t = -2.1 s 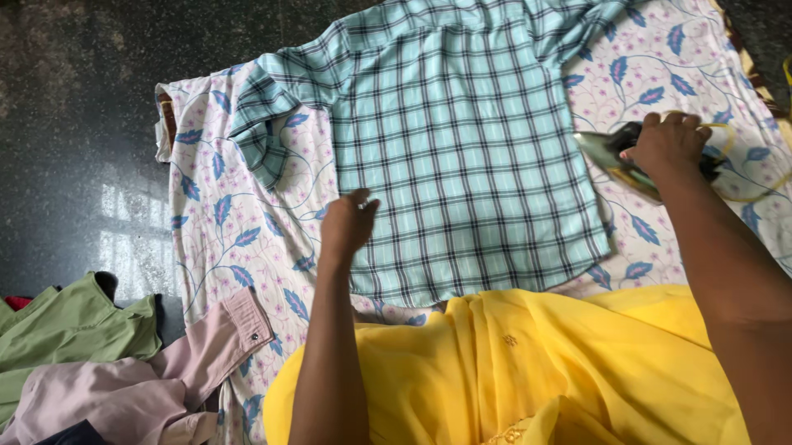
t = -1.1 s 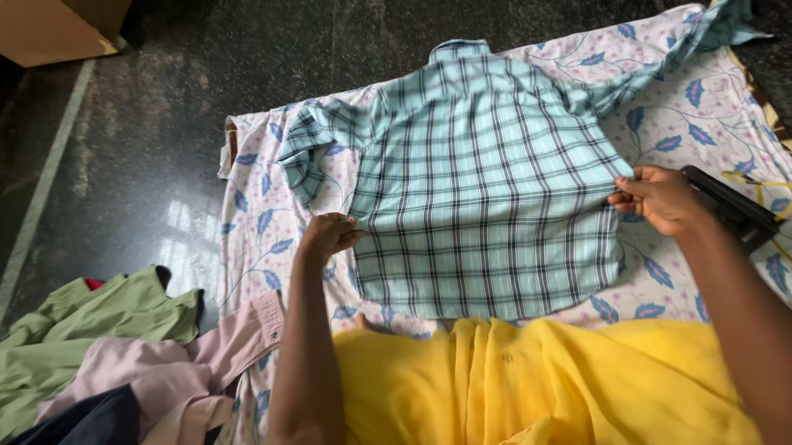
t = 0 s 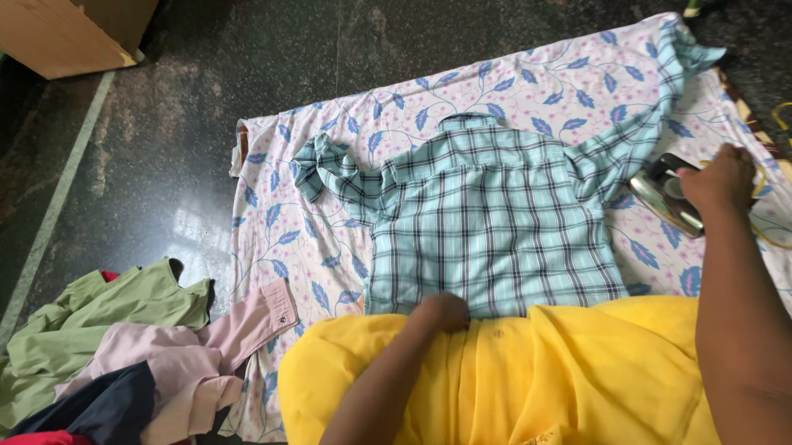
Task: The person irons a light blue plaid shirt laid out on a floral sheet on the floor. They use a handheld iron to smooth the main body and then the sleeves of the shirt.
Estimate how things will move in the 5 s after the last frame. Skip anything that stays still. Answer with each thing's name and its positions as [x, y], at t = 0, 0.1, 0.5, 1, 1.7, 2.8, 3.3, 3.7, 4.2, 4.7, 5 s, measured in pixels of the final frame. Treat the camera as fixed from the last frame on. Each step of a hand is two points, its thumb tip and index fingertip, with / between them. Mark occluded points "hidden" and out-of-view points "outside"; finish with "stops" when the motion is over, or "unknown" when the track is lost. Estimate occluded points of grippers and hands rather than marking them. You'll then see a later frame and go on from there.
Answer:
light blue plaid shirt: [489, 225] [486, 218] [487, 217] [483, 224] [481, 230] [470, 204] stops
black and silver iron with yellow cord: [674, 194] [674, 194] [672, 202] [575, 199] [515, 211] [532, 183] [499, 233] [462, 218] [449, 227] [429, 187] [423, 228]
left hand: [468, 320]/[459, 317] [466, 319]/[460, 318] [479, 309]/[468, 304] [416, 227]/[417, 230] [382, 160]/[378, 157] [425, 227]/[418, 209] [420, 224]/[413, 209] [422, 218]/[414, 201] [411, 205]/[404, 200] [406, 199]/[400, 197] [403, 198]/[397, 197]
right hand: [676, 174]/[723, 151] [673, 183]/[725, 150] [686, 207]/[707, 193] [588, 208]/[599, 190] [519, 227]/[535, 219] [531, 182]/[560, 182] [504, 237]/[523, 224] [471, 224]/[493, 211] [453, 233]/[475, 221] [431, 189]/[449, 175] [422, 238]/[435, 220]

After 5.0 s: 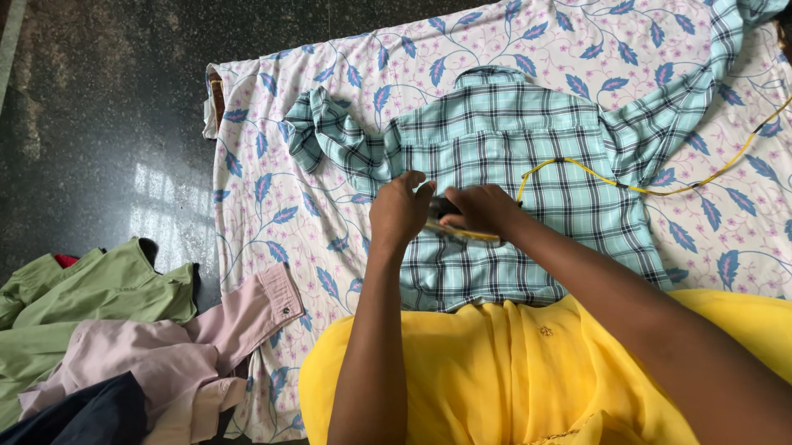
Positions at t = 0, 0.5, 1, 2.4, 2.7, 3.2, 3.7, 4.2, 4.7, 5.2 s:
black and silver iron with yellow cord: [455, 218] [449, 168] [486, 212] [580, 179] [571, 138] [577, 189] [569, 147] stops
left hand: [433, 183]/[423, 179] [434, 176]/[426, 172] [432, 177]/[424, 173] [443, 180]/[435, 174] [446, 177]/[437, 171] [447, 188]/[439, 183] stops
right hand: [445, 223]/[459, 201] [439, 160]/[462, 148] [488, 215]/[503, 198] [572, 162]/[603, 163] [560, 112]/[577, 134] [563, 167]/[592, 172] [558, 134]/[588, 119] [558, 142]/[588, 98] [559, 146]/[590, 90] [564, 152]/[579, 86]

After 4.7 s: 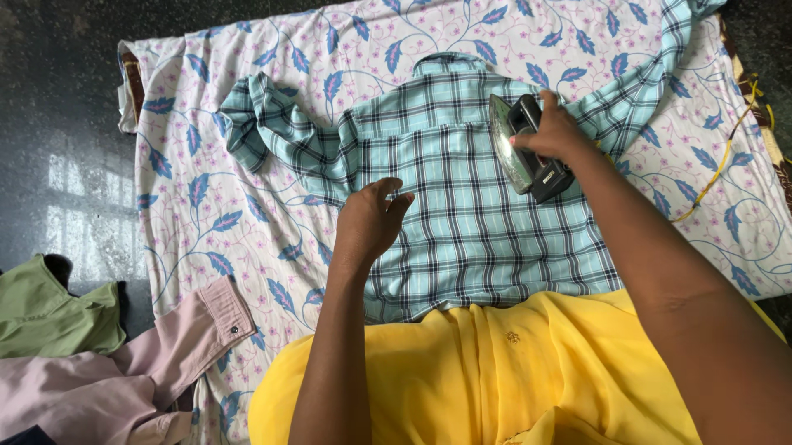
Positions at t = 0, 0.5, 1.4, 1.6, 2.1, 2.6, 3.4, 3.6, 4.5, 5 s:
black and silver iron with yellow cord: [527, 146] [525, 149] [526, 147] [525, 145] [524, 145] [525, 145] [513, 165] [511, 138] [526, 152] [521, 134]
right hand: [515, 146]/[545, 90] [520, 152]/[535, 85] [520, 150]/[542, 84] [518, 145]/[555, 87] [516, 146]/[553, 84] [515, 142]/[555, 89] [513, 148]/[534, 128] [501, 109]/[527, 102] [522, 119]/[541, 130] [513, 104]/[538, 109]

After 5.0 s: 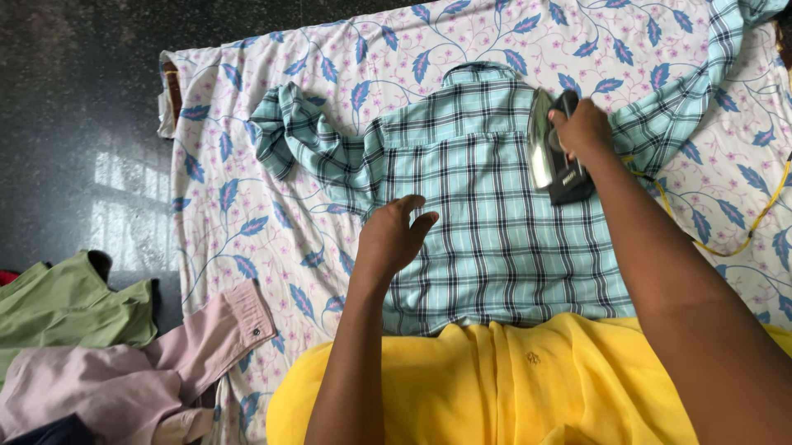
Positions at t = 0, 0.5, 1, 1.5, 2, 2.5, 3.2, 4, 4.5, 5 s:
light blue plaid shirt: [493, 195] [493, 195] [493, 195] [493, 195] [493, 195] [493, 195] [497, 207] [503, 212] [499, 205] [499, 205]
black and silver iron with yellow cord: [557, 145] [520, 232] [478, 193] [467, 252] [474, 245] [474, 246] [464, 235] [465, 225] [454, 222] [447, 187]
left hand: [434, 215]/[421, 202] [422, 213]/[409, 203] [417, 204]/[405, 196] [412, 205]/[400, 199] [404, 253]/[391, 236] [368, 241]/[361, 228] [351, 137]/[352, 133] [379, 116]/[375, 108] [354, 128]/[344, 119] [365, 195]/[354, 193]
right hand: [549, 115]/[576, 119] [509, 216]/[530, 205] [461, 176]/[486, 167] [454, 248]/[470, 231] [461, 237]/[484, 220] [461, 238]/[485, 219] [456, 232]/[479, 219] [456, 228]/[476, 213] [440, 213]/[463, 204] [437, 163]/[460, 160]

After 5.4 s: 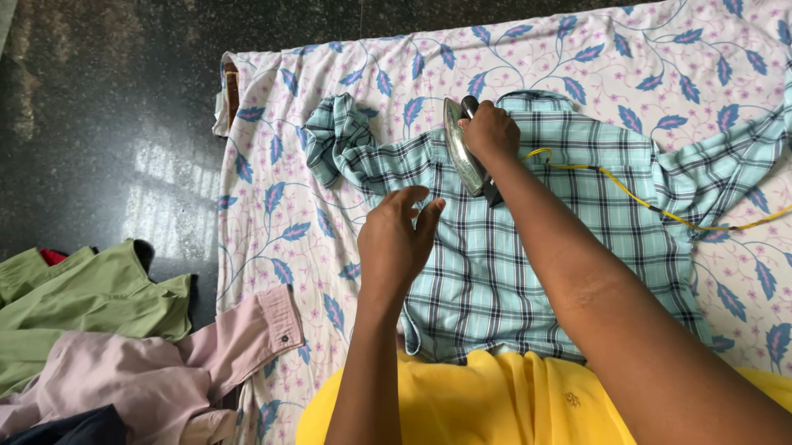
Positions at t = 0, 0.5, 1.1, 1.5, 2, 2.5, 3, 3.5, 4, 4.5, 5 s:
black and silver iron with yellow cord: [470, 148] [490, 251] [466, 165] [491, 259] [514, 190] [537, 255] [505, 191] [551, 239] [588, 215] [507, 201] [620, 225]
right hand: [460, 123]/[481, 121] [478, 232]/[503, 226] [449, 146]/[477, 140] [487, 261]/[502, 240] [505, 172]/[534, 165] [529, 243]/[553, 231] [498, 172]/[523, 166] [541, 233]/[561, 215] [579, 207]/[607, 195] [498, 195]/[523, 181] [611, 199]/[645, 200]

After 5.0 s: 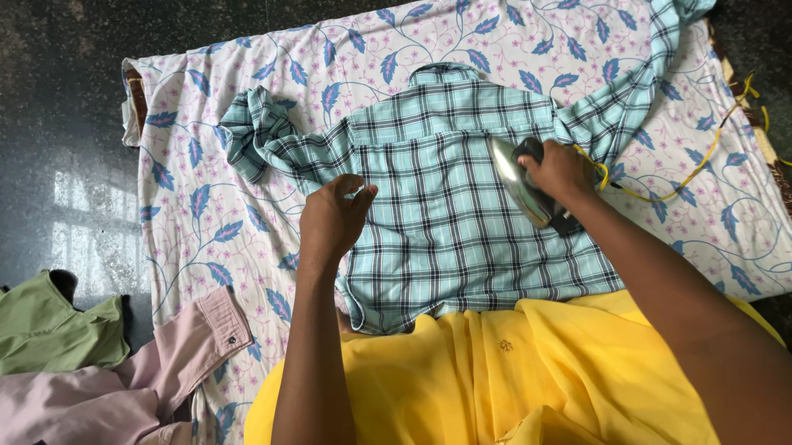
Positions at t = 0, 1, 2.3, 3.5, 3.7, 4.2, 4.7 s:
black and silver iron with yellow cord: [530, 183] [528, 207] [518, 204] [498, 224] [472, 212] [387, 184] [455, 237]
right hand: [517, 160]/[545, 158] [517, 181]/[541, 177] [507, 181]/[531, 177] [488, 218]/[509, 204] [457, 206]/[481, 192] [372, 176]/[393, 159] [445, 239]/[462, 222]

